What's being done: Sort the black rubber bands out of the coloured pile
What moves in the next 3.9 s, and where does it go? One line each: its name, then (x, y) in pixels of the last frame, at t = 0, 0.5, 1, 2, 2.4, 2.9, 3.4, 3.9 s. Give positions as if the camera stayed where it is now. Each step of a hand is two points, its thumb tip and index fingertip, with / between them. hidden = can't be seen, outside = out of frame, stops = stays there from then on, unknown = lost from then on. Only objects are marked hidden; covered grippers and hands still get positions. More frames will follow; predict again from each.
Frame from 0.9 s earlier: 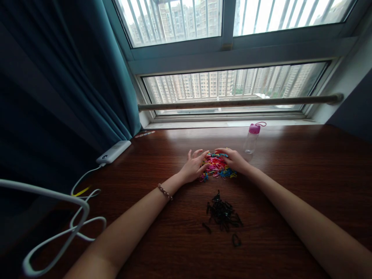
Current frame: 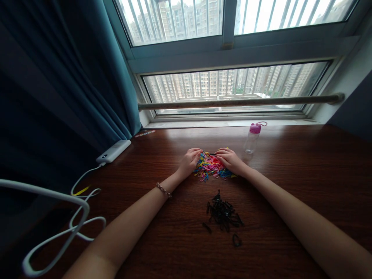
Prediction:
black rubber band: hidden (216, 151) (221, 155) (216, 156) (219, 151) (219, 192) hidden hidden
black rubber band: hidden (199, 152) (197, 150) (195, 154) (194, 157) (206, 170) (225, 189) (222, 191)
left hand: (200, 153)/(204, 153) (200, 154)/(199, 153) (198, 151)/(199, 153) (198, 155)/(198, 157) (193, 157)/(196, 153) (196, 153)/(195, 151) (225, 190)/(227, 187) (198, 154)/(198, 154)
right hand: (218, 157)/(213, 158) (225, 146)/(219, 153) (221, 156)/(225, 167) (218, 160)/(213, 162) (220, 155)/(220, 151) (228, 185)/(219, 185) (215, 159)/(210, 155) (221, 148)/(217, 152)

